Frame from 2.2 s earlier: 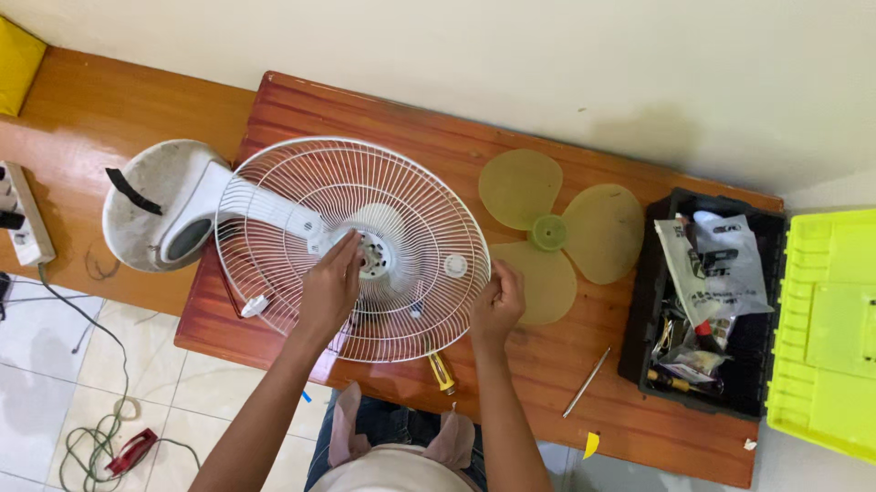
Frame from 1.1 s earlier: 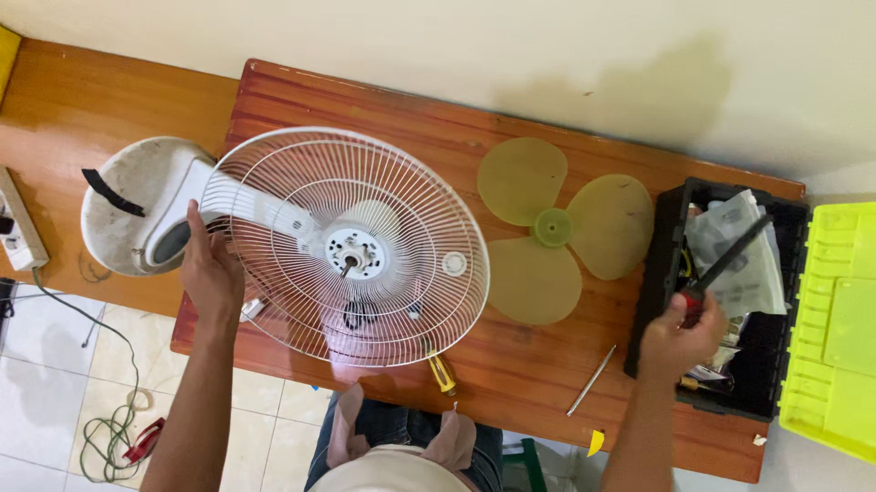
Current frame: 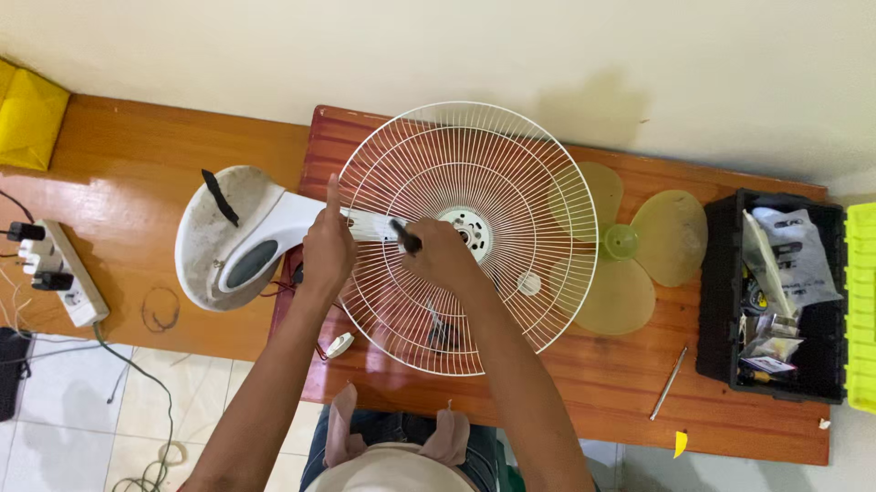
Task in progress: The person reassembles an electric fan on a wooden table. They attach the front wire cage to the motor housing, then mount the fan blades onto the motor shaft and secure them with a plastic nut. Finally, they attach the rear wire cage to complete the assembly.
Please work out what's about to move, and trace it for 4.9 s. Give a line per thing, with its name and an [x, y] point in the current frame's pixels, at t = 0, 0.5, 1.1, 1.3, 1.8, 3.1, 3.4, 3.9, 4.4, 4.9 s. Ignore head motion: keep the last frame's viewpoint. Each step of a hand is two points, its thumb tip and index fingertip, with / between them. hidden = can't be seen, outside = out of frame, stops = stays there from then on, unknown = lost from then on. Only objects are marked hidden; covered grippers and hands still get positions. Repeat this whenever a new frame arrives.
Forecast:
black and red brush: [407, 238] [438, 221] [448, 248] [498, 238] [452, 200] [504, 182] [470, 191] [445, 163] [483, 171] [547, 211]
left hand: [341, 223]/[327, 175] [342, 225]/[328, 178] [424, 259]/[416, 211] [424, 264]/[426, 226] [429, 274]/[406, 207] [434, 293]/[412, 207] stops
right hand: [413, 249]/[410, 233] [419, 226]/[420, 218] [427, 258]/[430, 251] [481, 251]/[485, 249] [439, 209]/[433, 203] [488, 176]/[491, 174] [457, 193]/[454, 194] [436, 162]/[432, 155] [472, 169]/[469, 164] [536, 206]/[534, 203]

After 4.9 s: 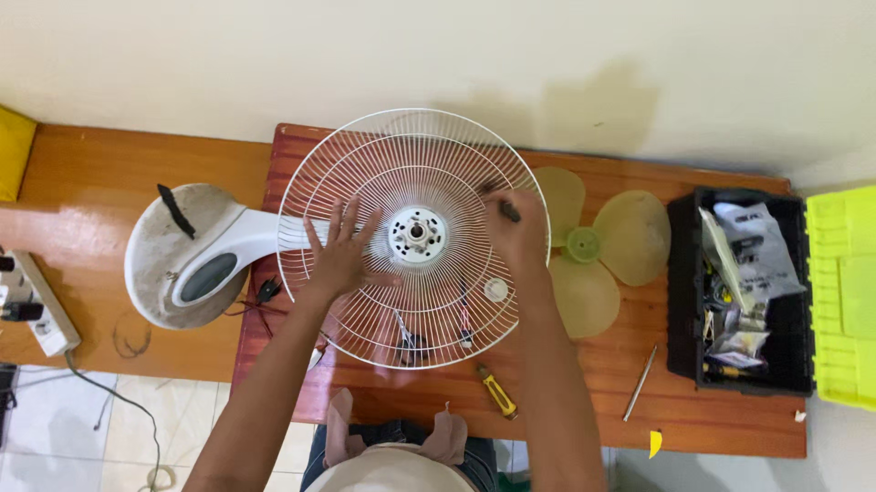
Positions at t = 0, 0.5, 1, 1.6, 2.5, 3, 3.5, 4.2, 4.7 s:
black and red brush: [502, 205] [457, 295] [462, 246] [475, 220] [394, 185] [364, 172] [419, 149] [476, 244] [474, 251]
left hand: [399, 291]/[379, 208] [397, 291]/[378, 209] [389, 249]/[379, 212] [388, 250]/[379, 210] [429, 338]/[406, 247] [426, 332]/[411, 247] [425, 336]/[412, 249] [423, 315]/[392, 234] [397, 288]/[389, 248]
right hand: [491, 201]/[489, 198] [446, 314]/[449, 319] [439, 256]/[437, 257] [456, 216]/[452, 211] [377, 183]/[373, 178] [359, 170]/[354, 166] [412, 148]/[406, 141] [463, 242]/[458, 243] [460, 239]/[456, 234]

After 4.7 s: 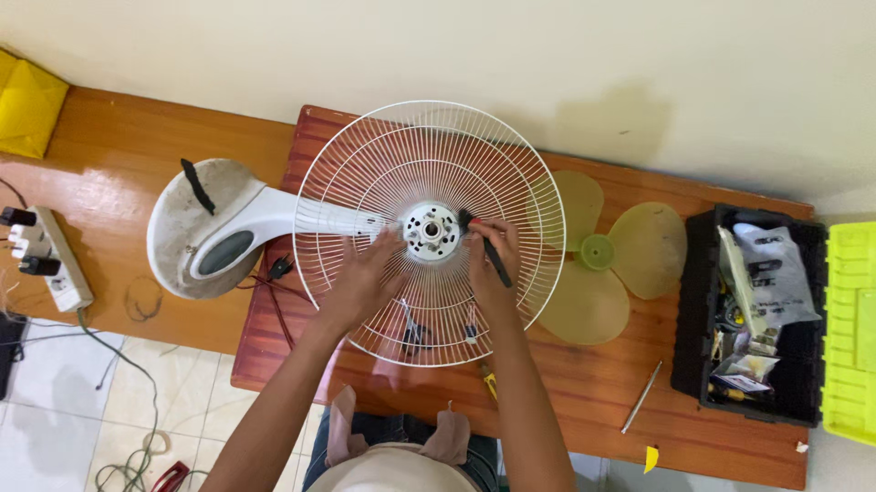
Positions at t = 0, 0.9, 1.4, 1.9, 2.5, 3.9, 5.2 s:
white wire fan cage: [430, 234] [432, 223] [430, 223] [428, 220] [410, 220] [358, 186] [340, 195]
black and red brush: [486, 247] [456, 253] [447, 247] [447, 240] [445, 235] [440, 218] [440, 238]
power cord with black plug: [279, 268] [279, 268] [279, 268] [299, 281] [288, 286] outside [169, 241]
left hand: [406, 279]/[401, 239] [220, 271]/[145, 262] [274, 287]/[261, 274] [253, 324]/[244, 309] [240, 314]/[232, 317] [11, 328]/outside [18, 282]/outside
right hand: [473, 235]/[469, 230] [439, 242]/[448, 214] [422, 249]/[446, 212] [426, 241]/[446, 208] [424, 239]/[447, 205] [419, 223]/[432, 187] [421, 243]/[437, 205]

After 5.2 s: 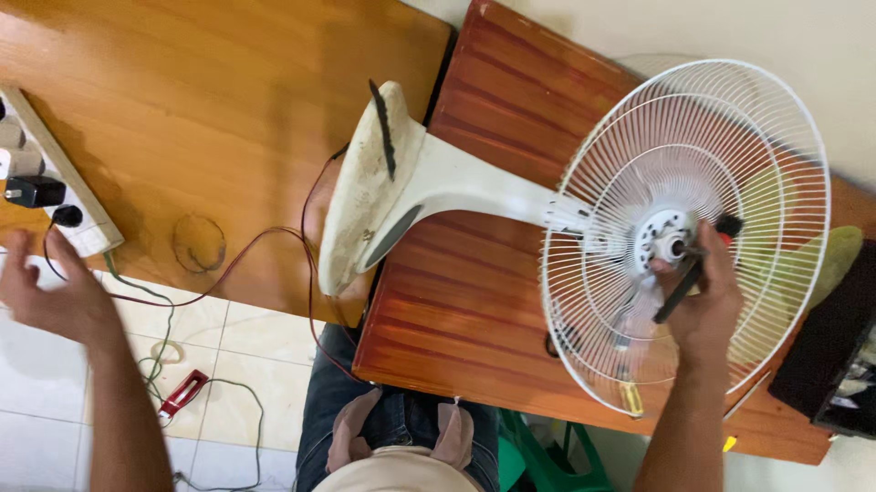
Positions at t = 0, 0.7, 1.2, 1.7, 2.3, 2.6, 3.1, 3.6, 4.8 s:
white wire fan cage: [682, 238] outside outside outside outside outside [863, 326] [832, 319] [792, 299]
white fan body with base: [445, 180] [525, 177] [411, 149] [432, 161] [429, 160] [443, 172] [440, 169] [442, 171] [449, 166]
black and red brush: [697, 269] [819, 345] outside [838, 368] [834, 365] [833, 363] [829, 363] stops
left hand: [65, 228]/outside [459, 230]/[465, 180] [357, 228]/[324, 167] [384, 232]/[353, 178] [384, 222]/[342, 184] [395, 236]/[359, 190] [394, 230]/[358, 195] [393, 233]/[360, 187] [394, 237]/[373, 186]
right hand: [652, 262]/[705, 224] [791, 330]/[840, 301] [872, 362]/outside [833, 347]/[840, 326] [818, 348]/[843, 325] [824, 345]/[842, 325] [822, 347]/[837, 326] stops

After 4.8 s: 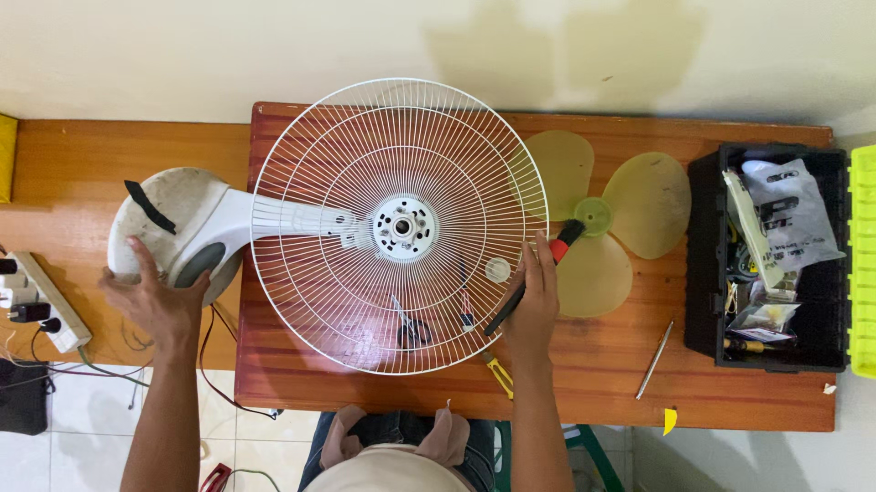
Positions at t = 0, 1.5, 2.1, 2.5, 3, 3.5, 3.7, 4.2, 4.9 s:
white wire fan cage: [400, 227] [381, 216] [383, 225] [388, 227] [432, 219] [454, 216] stops
white fan body with base: [239, 219] [228, 219] [228, 219] [232, 228] [243, 207] [258, 195] stops
green fan blades: [591, 216] [591, 216] [591, 216] [591, 216] [591, 216] [591, 216] [591, 216] [591, 216] [727, 164]
black and red brush: [534, 277] [428, 237] [542, 252] [534, 264] [574, 268] [618, 285] [636, 323] [602, 321] [618, 320]
left hand: [208, 280]/[138, 244] [401, 236]/[382, 204] [390, 249]/[375, 211] [139, 274]/[129, 278] [145, 267]/[135, 276] [176, 261]/[122, 247] [204, 264]/[135, 262] [343, 269]/[322, 245] [329, 272]/[286, 248]
right hand: [521, 264]/[525, 242] [421, 253]/[407, 219] [503, 237]/[534, 224] [517, 238]/[517, 250] [561, 242]/[557, 251] [608, 265]/[607, 264] [608, 322]/[631, 305] [616, 303]/[635, 282] [741, 270]/[746, 252]

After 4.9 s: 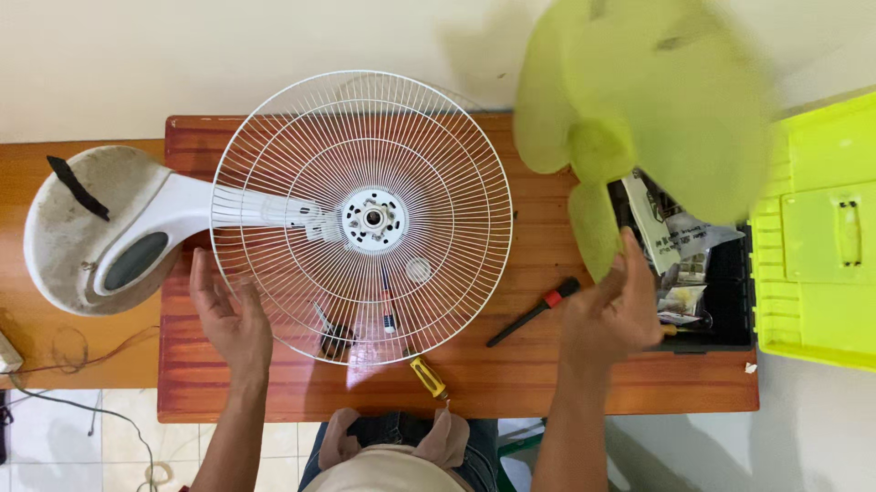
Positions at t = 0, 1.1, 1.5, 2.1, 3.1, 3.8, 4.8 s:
green fan blades: [602, 148] [389, 212] [387, 208] [387, 211] [378, 213] stops
left hand: [248, 276]/[199, 253] [268, 236]/[250, 206] [259, 248]/[238, 218] [267, 245]/[253, 219] [376, 221]/[368, 202] [382, 230]/[376, 214] [381, 231]/[376, 218]
right hand: [624, 248]/[630, 231] [461, 251]/[463, 232] [466, 241]/[463, 221] [399, 255]/[404, 205] [389, 241]/[352, 191] [383, 247]/[359, 193] [391, 249]/[354, 197]

